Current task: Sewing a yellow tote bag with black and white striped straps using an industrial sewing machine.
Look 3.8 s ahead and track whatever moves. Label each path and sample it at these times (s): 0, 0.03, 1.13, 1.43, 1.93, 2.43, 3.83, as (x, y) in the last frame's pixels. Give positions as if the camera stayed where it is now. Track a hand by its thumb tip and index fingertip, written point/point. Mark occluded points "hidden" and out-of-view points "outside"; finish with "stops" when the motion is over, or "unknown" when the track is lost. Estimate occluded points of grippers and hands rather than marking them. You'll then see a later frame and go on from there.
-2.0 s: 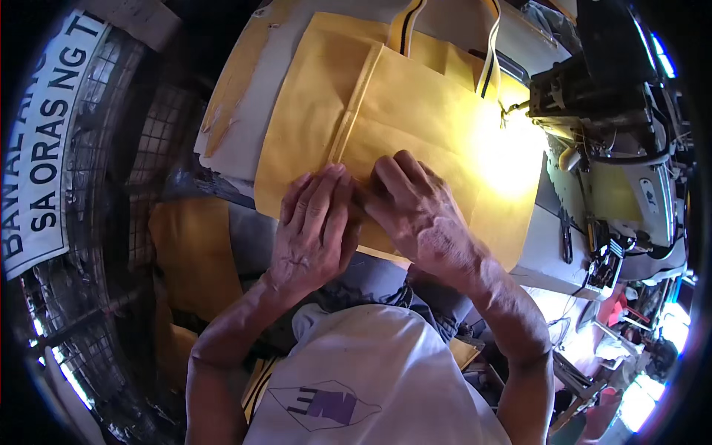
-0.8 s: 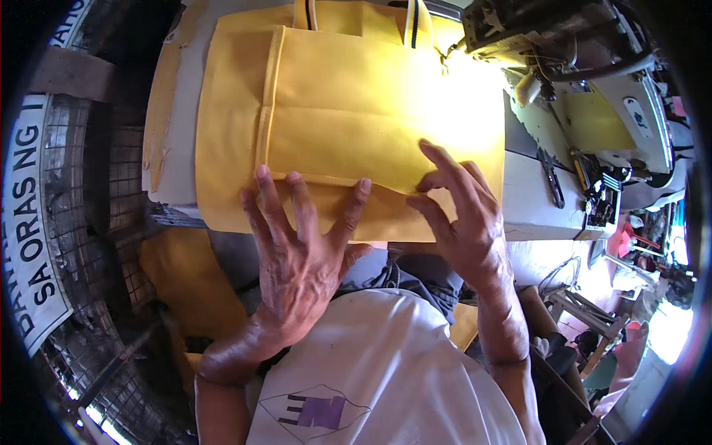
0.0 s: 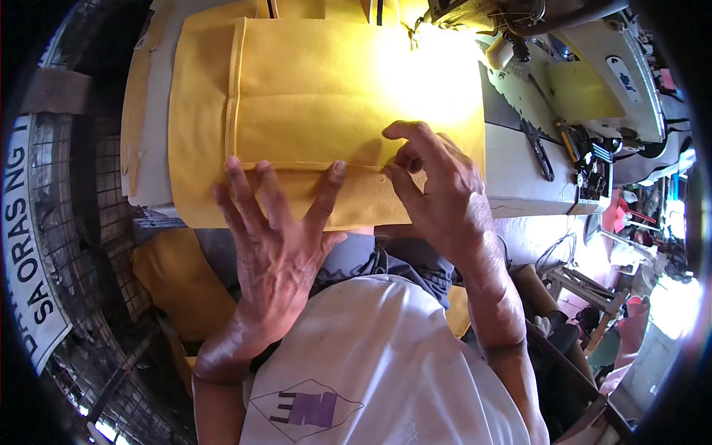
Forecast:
yellow fabric pocket piece: (323, 98) (323, 98) (320, 96) (318, 94) (319, 92) (208, 193) (326, 148)
right hand: (397, 173)/(394, 139) (397, 175)/(391, 144) (319, 223)/(319, 167) (316, 216)/(314, 166) (327, 184)/(324, 165) (309, 240)/(284, 189) (391, 163)/(394, 137)

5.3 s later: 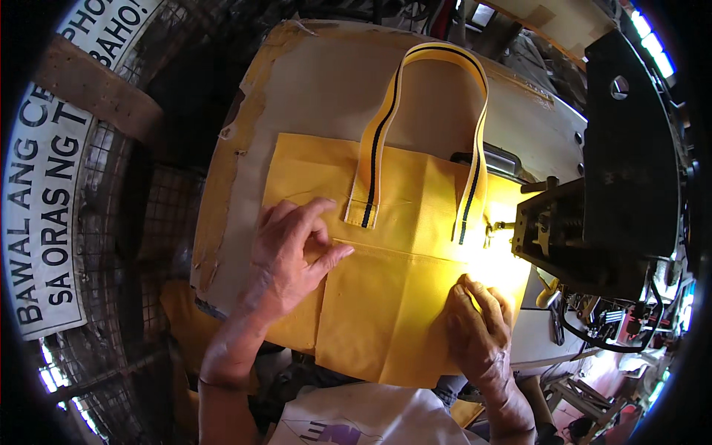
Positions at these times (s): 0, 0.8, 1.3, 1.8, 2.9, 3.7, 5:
yellow fabric pocket piece: (392, 311) (383, 305) (383, 300) (384, 302) (386, 311) (405, 299) (402, 283)
yellow tote bag panel with striped strap: (395, 247) (395, 247) (395, 247) (395, 247) (399, 256) (411, 254) (418, 261)
left hand: (343, 248)/(335, 203) (344, 239)/(342, 226) (342, 234)/(342, 223) (343, 236)/(344, 223) (434, 309)/(464, 267) (450, 288)/(474, 245) (459, 280)/(474, 231)
right hand: (455, 317)/(460, 292) (449, 314)/(457, 286) (446, 312)/(458, 286) (442, 311)/(456, 281) (453, 321)/(467, 292) (471, 299)/(482, 263) (566, 316)/(577, 303)

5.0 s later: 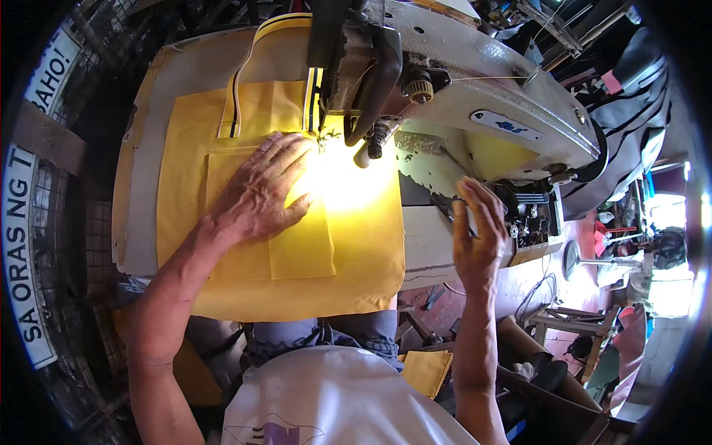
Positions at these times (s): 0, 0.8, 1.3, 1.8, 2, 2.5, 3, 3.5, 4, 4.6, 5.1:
left hand: (311, 194)/(311, 149) (292, 213)/(293, 209) (287, 161)/(309, 151) (297, 115)/(308, 120) (288, 141)/(304, 138) (327, 222)/(340, 212) (296, 159)/(291, 157) (303, 150)/(306, 142) (298, 150)/(302, 139) (306, 154)/(307, 147) (306, 155)/(310, 147)
right hand: (455, 204)/(458, 185) (310, 219)/(318, 176) (306, 211)/(296, 195) (310, 145)/(308, 155) (291, 168)/(291, 180) (343, 230)/(346, 227) (338, 170)/(346, 169) (333, 163)/(340, 158) (337, 165)/(342, 160) (341, 154)/(343, 148) (337, 155)/(342, 148)

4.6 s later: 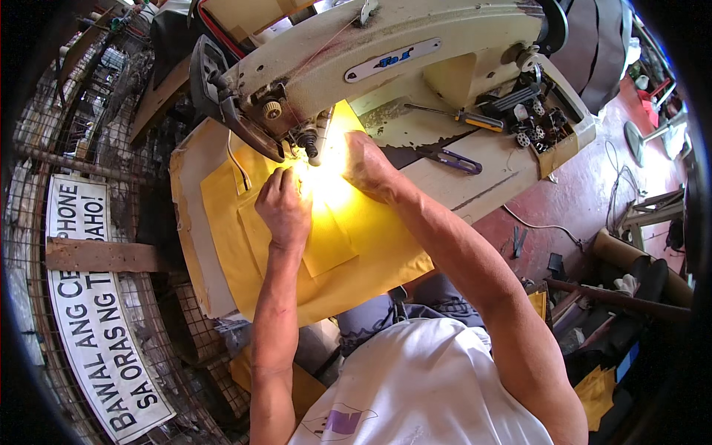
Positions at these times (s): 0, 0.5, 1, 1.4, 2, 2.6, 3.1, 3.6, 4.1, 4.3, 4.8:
left hand: (301, 174)/(296, 170) (302, 175)/(299, 168) (303, 173)/(299, 163) (301, 174)/(298, 162) (339, 215)/(338, 175) (305, 169)/(304, 167) (312, 168)/(309, 168) (310, 166)/(307, 165) (311, 165)/(307, 162) unknown
right hand: (326, 160)/(328, 154) (323, 162)/(327, 155) (326, 167)/(328, 160) (321, 162)/(330, 151) (351, 202)/(356, 199) (406, 157)/(401, 149) (590, 19)/(589, 10) (599, 19)/outside (598, 22)/outside (602, 26)/outside (596, 27)/outside

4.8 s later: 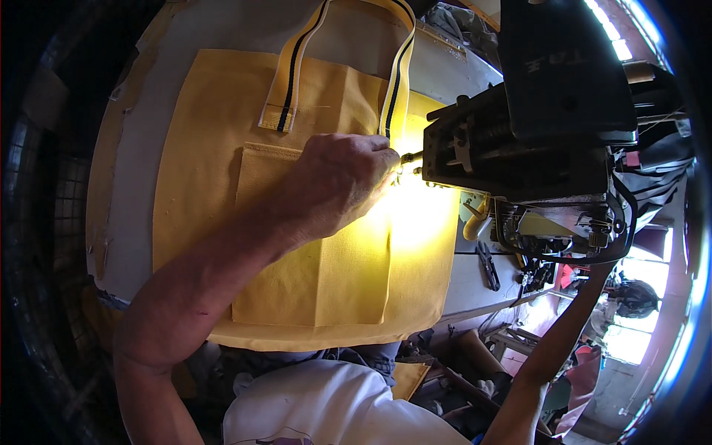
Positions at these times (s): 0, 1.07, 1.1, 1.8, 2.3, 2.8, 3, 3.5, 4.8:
left hand: (389, 175)/(386, 169) (386, 169)/(384, 167) (389, 169)/(384, 169) (378, 168)/(382, 163) (380, 178)/(382, 168) (379, 180)/(391, 166) (380, 181)/(392, 168) (376, 176)/(386, 163) (384, 261)/(399, 249)
right hand: (609, 240)/(620, 218) (402, 197)/(409, 178) (399, 199)/(408, 177) (408, 205)/(416, 161) (410, 204)/(402, 173) (413, 209)/(407, 184) (414, 209)/(407, 183) (408, 216)/(405, 192) (455, 271)/(463, 265)

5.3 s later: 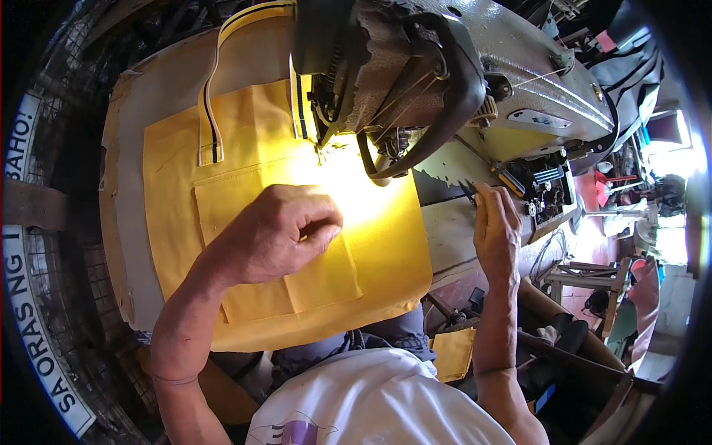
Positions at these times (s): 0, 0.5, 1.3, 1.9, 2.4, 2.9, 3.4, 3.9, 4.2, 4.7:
dark thread snips: (472, 194) (375, 211) hidden hidden hidden hidden hidden hidden hidden hidden
left hand: (333, 230)/(333, 224) (335, 207)/(333, 196) (307, 166)/(311, 154) (308, 169)/(311, 154) (313, 167)/(310, 156) (310, 167)/(310, 157) (312, 174)/(315, 150) (311, 169)/(311, 157) stops
right hand: (478, 201)/(479, 187) (368, 219)/(376, 198) (386, 177)/(411, 169) (398, 176)/(413, 171) (403, 181)/(420, 171) (402, 176)/(418, 167) (404, 177)/(418, 168) (401, 176)/(417, 169) (411, 190)/(429, 175) (407, 181)/(408, 176)

